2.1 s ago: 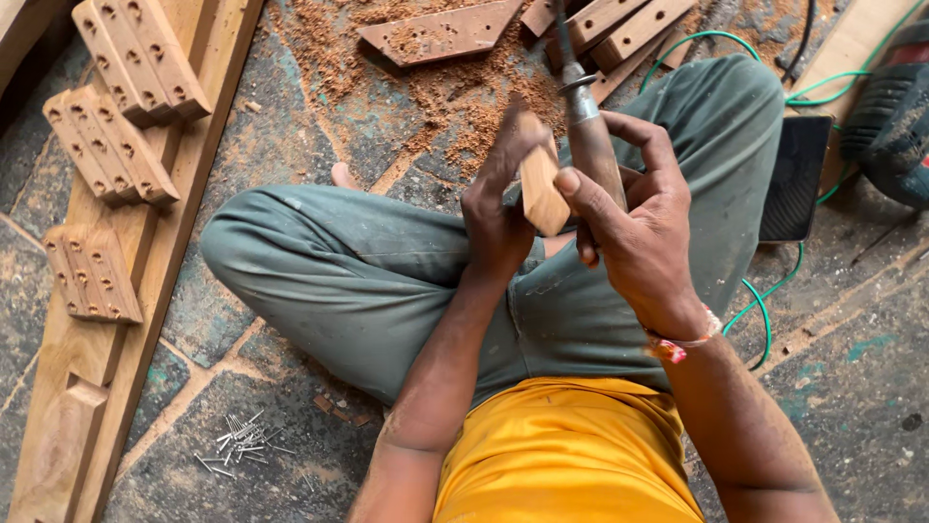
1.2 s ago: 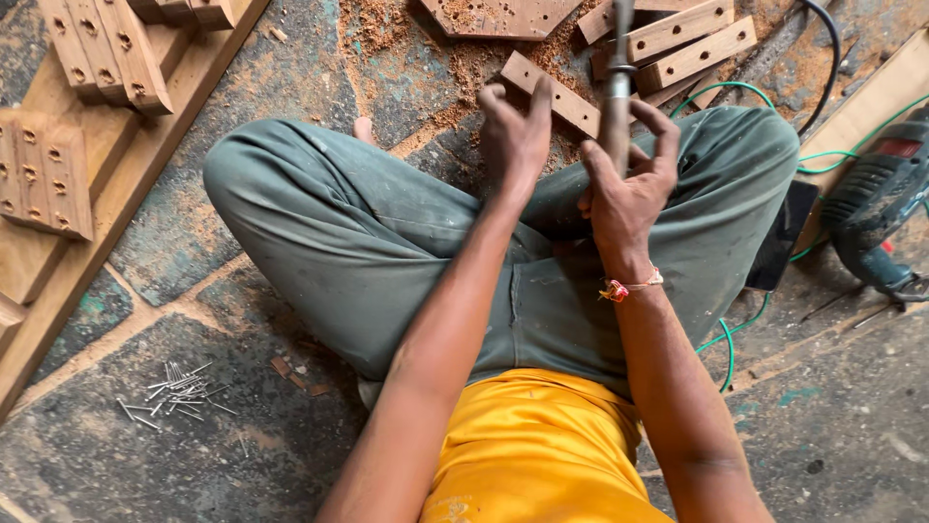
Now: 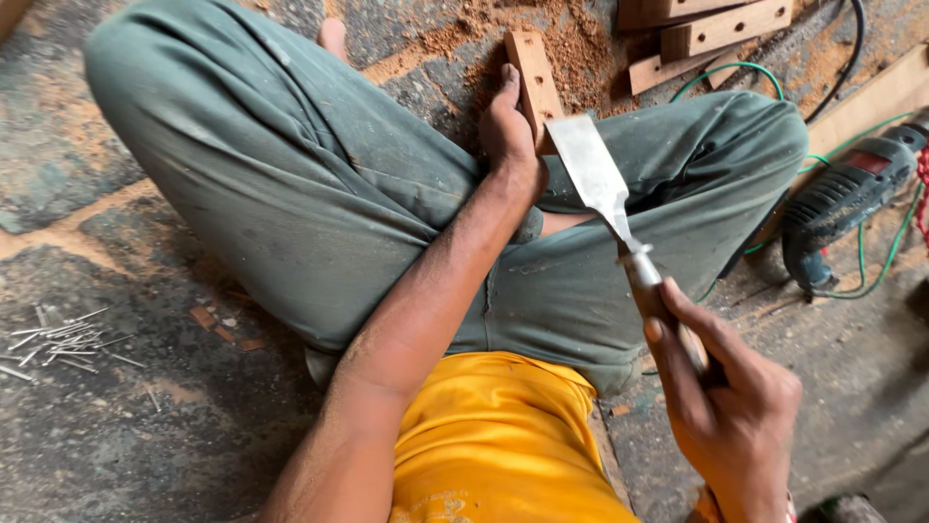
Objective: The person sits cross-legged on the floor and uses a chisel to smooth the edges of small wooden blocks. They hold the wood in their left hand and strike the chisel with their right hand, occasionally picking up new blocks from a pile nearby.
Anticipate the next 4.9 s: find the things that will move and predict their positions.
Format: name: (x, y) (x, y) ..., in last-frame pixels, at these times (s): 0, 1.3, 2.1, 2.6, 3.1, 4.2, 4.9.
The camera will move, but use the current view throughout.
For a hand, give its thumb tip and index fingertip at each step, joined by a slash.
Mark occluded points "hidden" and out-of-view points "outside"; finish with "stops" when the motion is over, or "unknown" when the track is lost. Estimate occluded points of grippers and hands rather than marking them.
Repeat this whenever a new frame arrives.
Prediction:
chisel with wooden handle: (634, 254) (627, 218) (616, 191) (595, 131) (640, 145) (617, 232) (616, 199)
small wooden block with drilled holes: (536, 87) (550, 88) (550, 83) (553, 94) (540, 19) (511, 70) (520, 67)
left hand: (506, 69)/(524, 62) (520, 75)/(535, 62) (522, 72)/(543, 62) (522, 75)/(543, 65) (545, 41)/(524, 8) (484, 49)/(507, 40) (492, 48)/(514, 39)
right hand: (666, 333)/(684, 295) (657, 302)/(667, 264) (637, 262)/(651, 225) (625, 188)/(637, 159) (663, 219)/(670, 188) (636, 291)/(651, 258) (645, 276)/(658, 240)

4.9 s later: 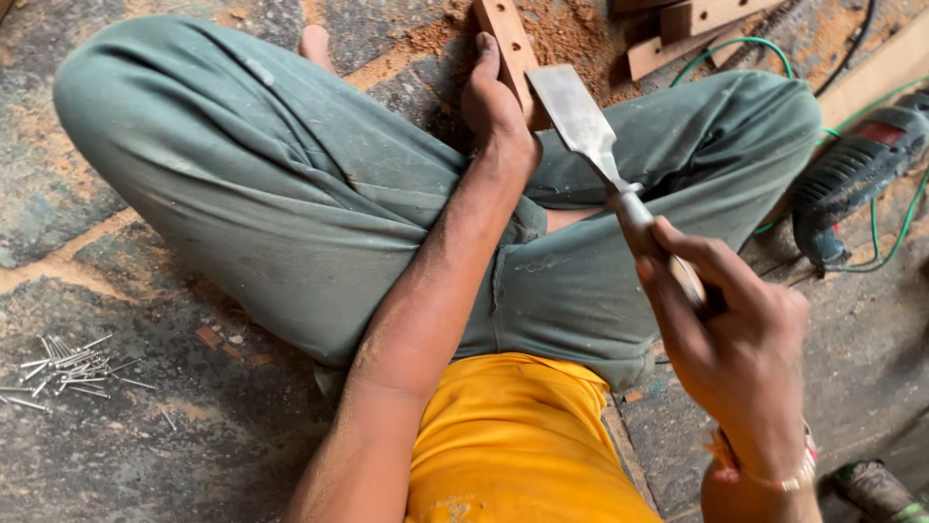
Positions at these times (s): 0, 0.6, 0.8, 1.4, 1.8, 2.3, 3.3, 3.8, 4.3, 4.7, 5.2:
chisel with wooden handle: (624, 198) (618, 175) (604, 125) (792, 120) (770, 113) (797, 98) (718, 115) (622, 169) (604, 179) (614, 194) (594, 161)
small wooden block with drilled holes: (512, 55) (510, 54) (504, 52) outside outside stops
small wooden block with drilled holes: hidden hidden hidden outside outside outside (529, 37) (519, 51) (534, 47) (541, 49) (546, 48)
left hand: (483, 38)/(505, 26) (482, 36)/(510, 25) (475, 27)/(493, 11) outside outside outside (531, 67)/(554, 62) (495, 53)/(542, 62) (510, 57)/(560, 56) (498, 60)/(534, 47) (503, 56)/(539, 45)
right hand: (658, 277)/(669, 239) (633, 233)/(647, 200) (626, 186)/(637, 163) (723, 180)/(743, 148) (711, 178)/(735, 146) (735, 166)/(751, 140) (681, 189)/(721, 140) (632, 244)/(660, 196) (631, 239)/(639, 207) (630, 234)/(635, 207) (612, 198)/(616, 175)

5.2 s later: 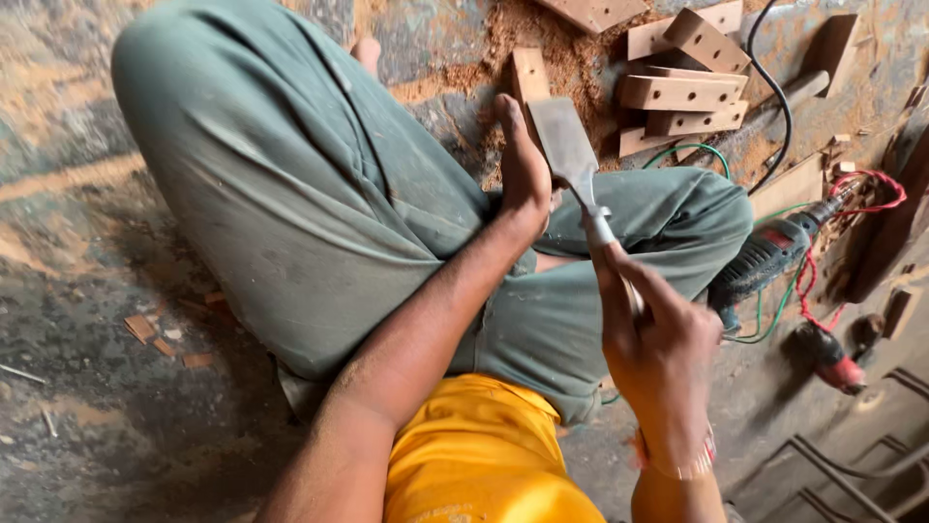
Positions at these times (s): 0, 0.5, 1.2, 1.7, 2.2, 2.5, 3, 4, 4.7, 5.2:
chisel with wooden handle: (594, 216) (591, 170) (617, 266) (617, 283) (614, 278) (611, 271) (646, 253) (594, 229) (593, 194) (587, 170)
small wooden block with drilled holes: (536, 105) (538, 108) (531, 99) (523, 99) (521, 96) (518, 92) (558, 58) (516, 111) (527, 96) (526, 100)
left hand: (505, 103)/(530, 100) (507, 102)/(549, 108) (500, 93)/(491, 76) (492, 98)/(482, 84) (486, 93)/(475, 77) (487, 100)/(485, 89) (551, 98)/(540, 58) (500, 117)/(530, 134) (517, 125)/(538, 133) (512, 118)/(535, 155)
right hand: (605, 251)/(610, 232) (603, 218)/(608, 211) (632, 294)/(637, 273) (637, 338)/(648, 313) (626, 326)/(634, 304) (627, 333)/(638, 306) (660, 312)/(664, 291) (611, 281)/(620, 258) (609, 238)/(612, 223) (596, 226)/(604, 209)

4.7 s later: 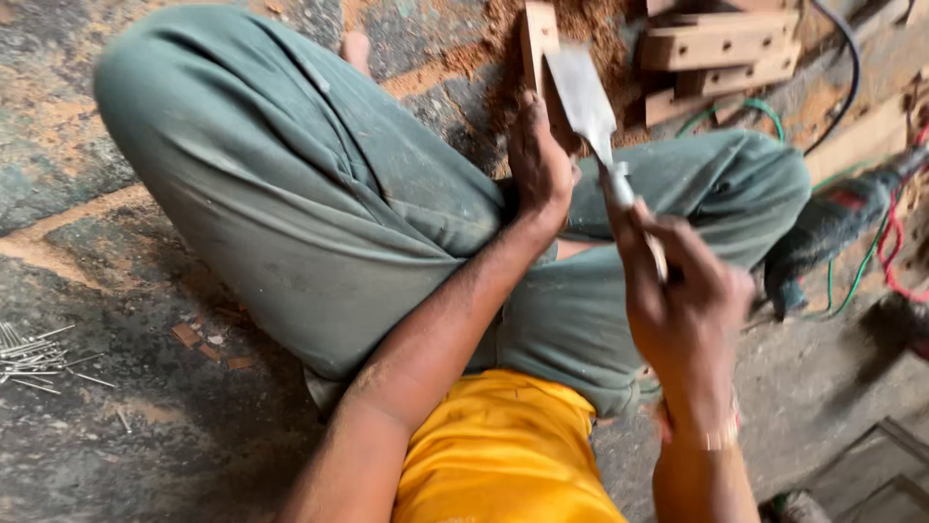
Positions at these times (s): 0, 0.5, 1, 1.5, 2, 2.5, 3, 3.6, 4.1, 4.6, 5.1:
chisel with wooden handle: (613, 173) (604, 148) (606, 152) (604, 167) (615, 214) (618, 205) (622, 213) (624, 217) (639, 235) (656, 196) (628, 207)
left hand: (534, 103)/(560, 109) (529, 95)/(557, 132) (517, 92)/(556, 102) (519, 89)/(525, 75) (516, 86)/(511, 68) (511, 70)/(519, 61) (533, 105)/(575, 118) (542, 126)/(557, 117) (541, 110)/(565, 109) (550, 96)/(546, 106) (553, 114)/(545, 114)
right hand: (633, 220)/(636, 203) (618, 208)/(626, 189) (623, 208)/(628, 195) (616, 209)/(620, 203) (628, 258)/(635, 238) (634, 265)/(643, 244) (634, 263)/(642, 243) (636, 256)/(644, 233) (655, 292)/(665, 269) (675, 259)/(687, 235) (658, 269)/(666, 245)

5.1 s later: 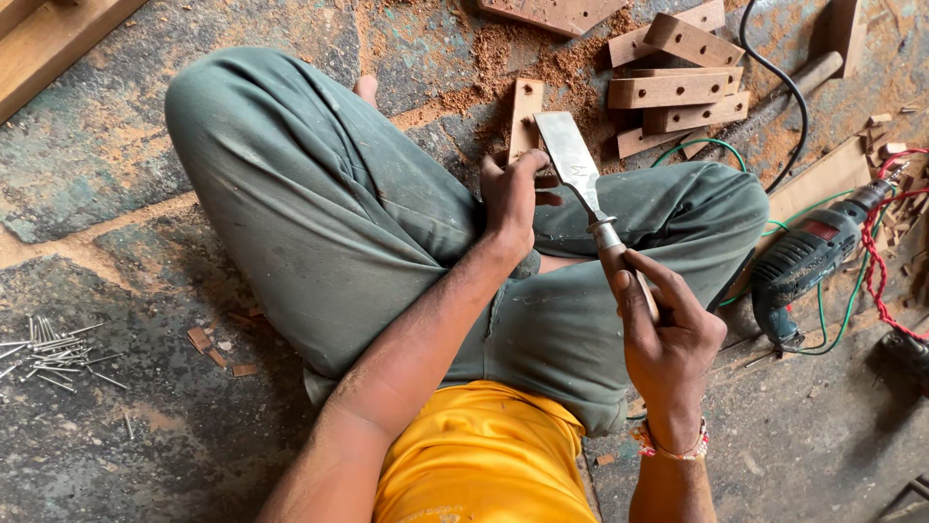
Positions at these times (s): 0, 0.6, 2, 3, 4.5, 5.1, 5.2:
chisel with wooden handle: (601, 225) (601, 228) (580, 166) (611, 285) (599, 248) (582, 199) (586, 169)
small wooden block with drilled holes: (525, 128) (539, 129) stops
left hand: (537, 150)/(531, 152) (501, 115)/(542, 124) (510, 124)/(524, 123) (506, 126)/(494, 115) (511, 124)/(493, 109) (492, 118)/(529, 128) (499, 119)/(550, 137)
right hand: (631, 281)/(638, 259) (620, 280)/(626, 260) (597, 219)/(602, 207) (633, 350)/(644, 327) (607, 293)/(615, 280) (589, 226)/(596, 215) (594, 211)/(603, 204)

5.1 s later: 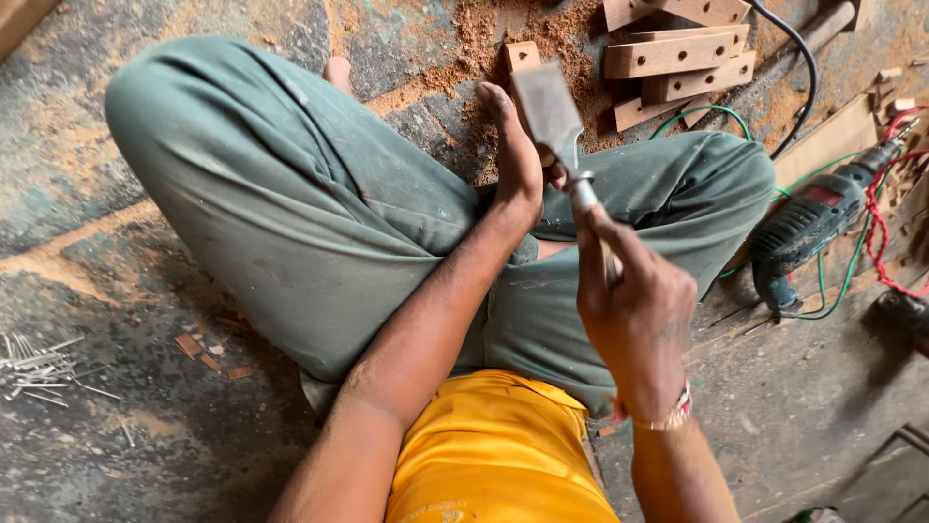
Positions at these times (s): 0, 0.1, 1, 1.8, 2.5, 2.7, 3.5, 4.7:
chisel with wooden handle: (578, 182) (581, 148) (602, 181) (615, 170) (576, 179) (576, 176) (571, 176) (592, 205)
small wooden block with drilled holes: (530, 99) (533, 105) (531, 112) (545, 133) (506, 100) (510, 103) (525, 102) (527, 98)
left hand: (478, 93)/(518, 100) (485, 93)/(541, 108) (508, 134)/(535, 86) (555, 148)/(521, 124) (477, 91)/(525, 128) (482, 92)/(529, 126) (497, 102)/(549, 127) (508, 101)/(547, 105)
right hand: (586, 210)/(594, 198) (591, 194)/(600, 186) (629, 230)/(627, 215) (632, 224)/(635, 210) (587, 231)/(600, 212) (585, 213)/(595, 201) (582, 207)/(594, 198) (603, 251)/(617, 229)

